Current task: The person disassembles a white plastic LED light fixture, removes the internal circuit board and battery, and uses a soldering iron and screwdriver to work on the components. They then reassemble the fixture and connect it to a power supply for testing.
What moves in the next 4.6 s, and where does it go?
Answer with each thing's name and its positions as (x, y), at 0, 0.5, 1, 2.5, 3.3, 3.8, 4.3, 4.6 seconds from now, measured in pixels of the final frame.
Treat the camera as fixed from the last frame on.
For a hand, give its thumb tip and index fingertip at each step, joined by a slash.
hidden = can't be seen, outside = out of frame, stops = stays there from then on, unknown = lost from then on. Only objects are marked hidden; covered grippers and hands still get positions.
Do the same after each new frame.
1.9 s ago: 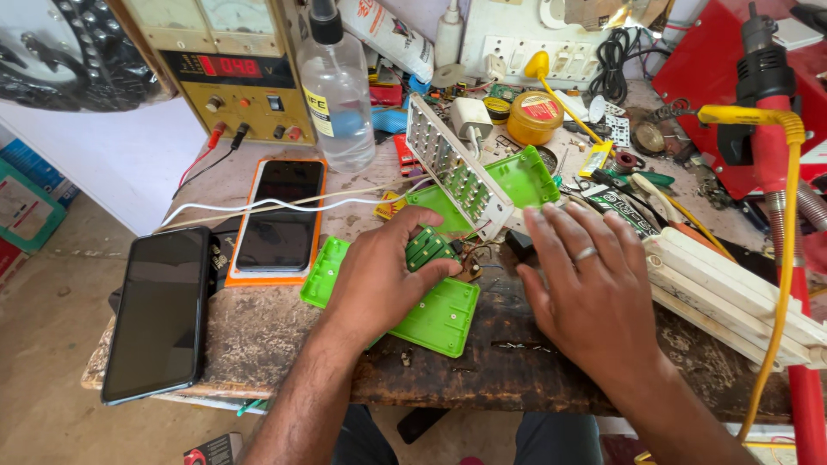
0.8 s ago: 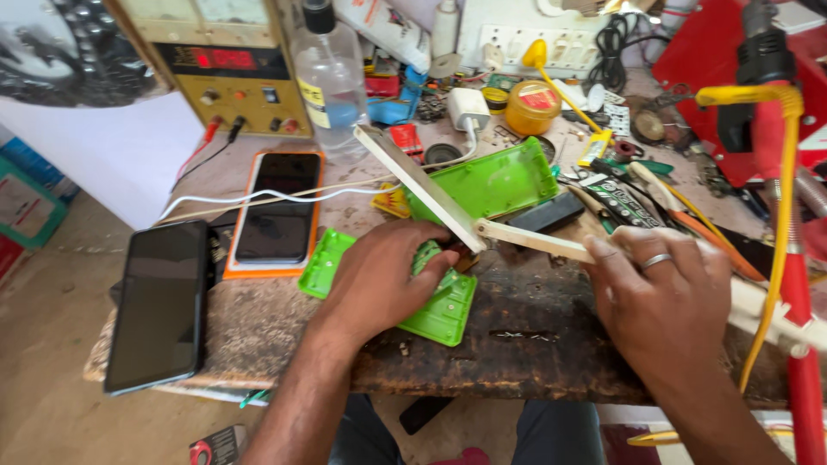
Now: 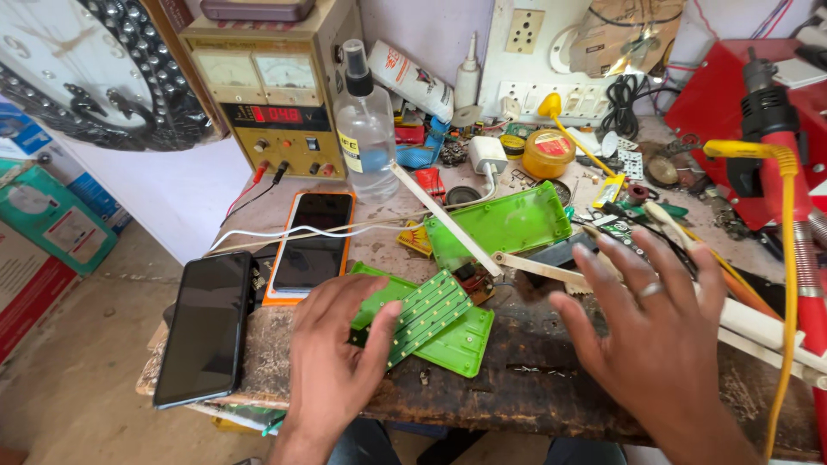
red test lead wire: (242, 195) (242, 195) (242, 195) (124, 303) (186, 386) (171, 433) (194, 436) (229, 435)
black test lead wire: (253, 198) (253, 198) (253, 198) (253, 198) (253, 198) outside (209, 455) (223, 445)
left hand: (390, 308)/(377, 282) (384, 331)/(371, 305) (390, 332)/(383, 314) (40, 387)/(42, 371) (117, 340)/(106, 314) (442, 438)/(422, 360) (514, 337)/(527, 320) (504, 327)/(510, 318)
right hand: (560, 294)/(581, 251) (503, 127)/(537, 120) (504, 121)/(536, 108) (530, 369)/(529, 355) outside/(640, 446) outside/(549, 459) (512, 445)/(481, 416) (527, 338)/(524, 304)

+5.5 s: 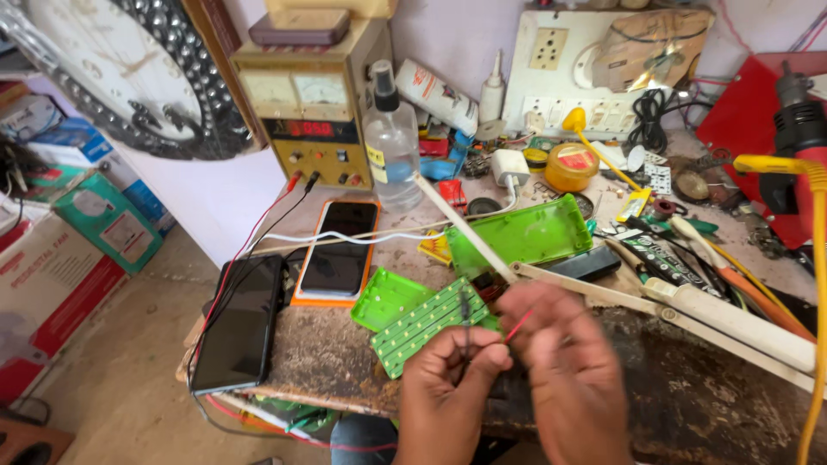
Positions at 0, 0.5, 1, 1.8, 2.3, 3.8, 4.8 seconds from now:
green LED circuit board: (426, 325) (426, 325) (426, 325) (426, 325) (426, 325) (447, 317) (436, 319)
red test lead wire: (284, 429) (261, 419) (266, 423) (272, 425) (271, 420) (341, 459) (372, 445)
left hand: (509, 355)/(507, 344) (477, 353)/(478, 329) (481, 365)/(480, 345) (436, 330)/(442, 311) (502, 380)/(510, 351) (448, 275)/(444, 252) (479, 317)/(481, 305)
right hand: (545, 329)/(533, 302) (517, 344)/(518, 326) (515, 343)/(504, 331) (526, 338)/(518, 314) (536, 362)/(512, 346) (544, 352)/(533, 321) (492, 307)/(499, 300)

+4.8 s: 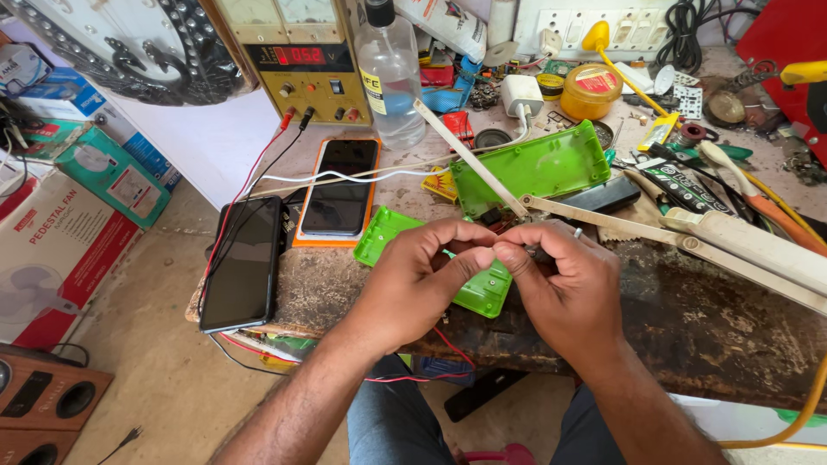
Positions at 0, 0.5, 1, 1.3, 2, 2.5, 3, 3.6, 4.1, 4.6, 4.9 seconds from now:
red test lead wire: (381, 380) (367, 402) (366, 396) (368, 390) (370, 391) (368, 390) (368, 390) (369, 387) (372, 382) stops
left hand: (485, 256)/(488, 245) (454, 222)/(454, 213) (456, 232)/(450, 228) (460, 232)/(457, 230) (465, 219)/(457, 221) (464, 222)/(458, 223) (467, 221)/(458, 214) (466, 219)/(456, 208) (466, 215)/(451, 204) stops
right hand: (499, 246)/(507, 239) (539, 243)/(536, 230) (523, 257)/(519, 245) (520, 251)/(514, 238) (505, 246)/(499, 230) (496, 246)/(489, 221) (492, 248)/(484, 219) (510, 248)/(501, 218) (505, 253)/(510, 235) stops

